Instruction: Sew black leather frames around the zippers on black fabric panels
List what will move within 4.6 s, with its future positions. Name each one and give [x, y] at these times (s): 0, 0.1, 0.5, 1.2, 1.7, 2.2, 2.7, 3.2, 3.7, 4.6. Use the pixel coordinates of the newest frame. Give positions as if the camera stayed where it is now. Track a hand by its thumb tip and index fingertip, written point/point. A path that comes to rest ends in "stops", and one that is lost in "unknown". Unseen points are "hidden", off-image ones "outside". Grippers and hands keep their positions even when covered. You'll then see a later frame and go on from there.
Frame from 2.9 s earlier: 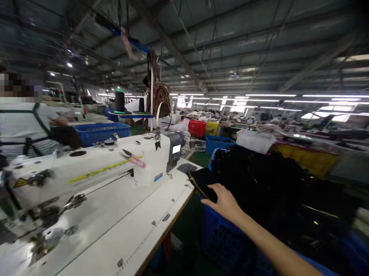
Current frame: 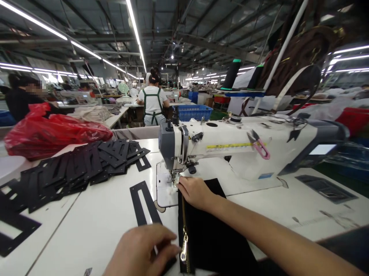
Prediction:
black fabric panel with gold zipper: [210, 230] [209, 230] [214, 229] [215, 216] [212, 219] [214, 222] [211, 222] [211, 220] [210, 221] [206, 204]
black leather zipper frame: [147, 216] [147, 216] [147, 216] [147, 216] [147, 216] [147, 216] [153, 227] [150, 241] [152, 235] [179, 207]
left hand: [181, 248]/[180, 245] [183, 253]/[182, 209] [195, 262]/[187, 197] [195, 244]/[185, 188] [183, 209]/[183, 188] [183, 219]/[182, 194] [168, 238]/[165, 193] outside/[155, 225] [132, 232]/[156, 215] [171, 204]/[178, 196]
right hand: [176, 185]/[179, 188] [176, 186]/[177, 188] [213, 181]/[220, 187] [213, 175]/[214, 172] [213, 178]/[215, 177] [215, 181]/[216, 180] [186, 208]/[177, 193] [200, 230]/[184, 233] [185, 216]/[176, 198] [183, 207]/[174, 188]

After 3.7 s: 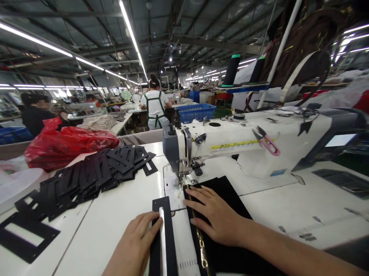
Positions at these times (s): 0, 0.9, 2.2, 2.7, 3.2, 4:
black fabric panel with gold zipper: [222, 224] [216, 206] [219, 205] [213, 205] [214, 199] [212, 192]
black leather zipper frame: [163, 239] [185, 217] [187, 215] [189, 215] [190, 209] [191, 205]
left hand: [144, 236]/[166, 219] [180, 207]/[187, 198] [179, 205]/[186, 197] [181, 207]/[187, 198] [179, 200]/[188, 191] [181, 196]/[189, 188]
right hand: [195, 219]/[184, 201] [192, 210]/[182, 191] [198, 212]/[188, 194] [201, 212]/[186, 196] [201, 205]/[187, 189] [201, 200]/[186, 181]

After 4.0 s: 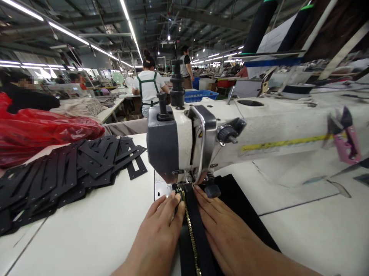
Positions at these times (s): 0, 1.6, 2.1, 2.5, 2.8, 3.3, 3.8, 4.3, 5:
black fabric panel with gold zipper: [228, 219] [234, 239] [239, 239] [233, 219] [227, 204] [220, 193] [220, 190] [220, 189] [222, 185]
black leather zipper frame: [192, 234] [192, 240] [195, 242] [193, 228] [189, 213] [187, 198] [181, 200] [180, 202] [185, 206]
left hand: [177, 222]/[189, 205] [174, 240]/[189, 226] [182, 239]/[190, 226] [183, 231]/[188, 216] [182, 217]/[187, 205] [176, 208]/[185, 200] [176, 228]/[186, 213] [178, 233]/[185, 215] [186, 236]/[193, 214]
right hand: [208, 228]/[185, 197] outside unknown

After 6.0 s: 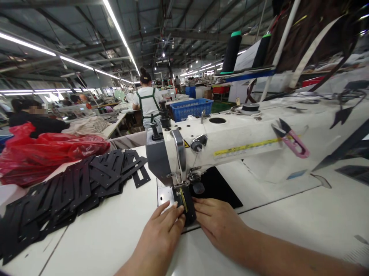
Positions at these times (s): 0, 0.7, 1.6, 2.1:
black fabric panel with gold zipper: [212, 190] [211, 179] stops
black leather zipper frame: [184, 199] [182, 192] [178, 195] [179, 195]
left hand: [182, 222]/[187, 222] [176, 204]/[181, 204] [175, 201]/[180, 202] [176, 199]/[179, 203]
right hand: [195, 216]/[185, 218] [191, 197]/[182, 203] [187, 195]/[180, 198] [187, 195]/[181, 197]

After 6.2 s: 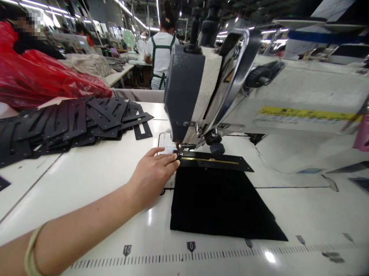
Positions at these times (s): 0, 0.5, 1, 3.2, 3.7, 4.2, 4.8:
black fabric panel with gold zipper: [218, 198] [220, 196] [223, 195] [224, 195] [223, 188] [223, 196] [214, 188]
black leather zipper frame: [212, 162] [213, 160] [215, 158] [211, 161] [211, 160] [218, 159] [222, 155]
left hand: [173, 169]/[181, 166] [170, 169]/[182, 165] [179, 169]/[182, 169] [238, 222]/[255, 208] [226, 207]/[254, 205] [185, 178]/[187, 172] [171, 156]/[175, 159]

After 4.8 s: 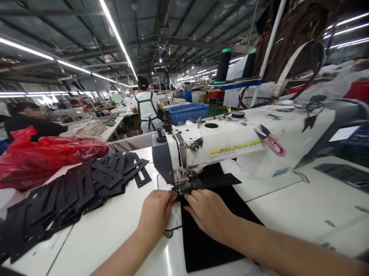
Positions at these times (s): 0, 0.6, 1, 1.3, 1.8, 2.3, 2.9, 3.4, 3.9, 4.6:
black fabric panel with gold zipper: [213, 215] [216, 215] [219, 213] [218, 209] [216, 207] [215, 207] [213, 207] [210, 200] [203, 222] [203, 219]
black leather zipper frame: [210, 182] [208, 182] [210, 182] [210, 180] [209, 178] [208, 178] [206, 179] [205, 182] [192, 218] [193, 205]
left hand: [172, 196]/[176, 197] [177, 203]/[181, 200] [178, 200]/[182, 198] [180, 199]/[182, 198] [177, 197]/[180, 199] [177, 195]/[180, 198] [175, 195]/[178, 199] [172, 198]/[177, 199] [167, 216]/[176, 207] [186, 211]/[192, 205]
right hand: [189, 205]/[187, 204] [188, 198]/[183, 197] [187, 198]/[181, 197] [188, 197]/[182, 195] [187, 194]/[180, 195] [186, 193]/[182, 195] [186, 193]/[182, 198] [192, 206]/[191, 187] [217, 244]/[202, 237] [210, 216]/[202, 209]

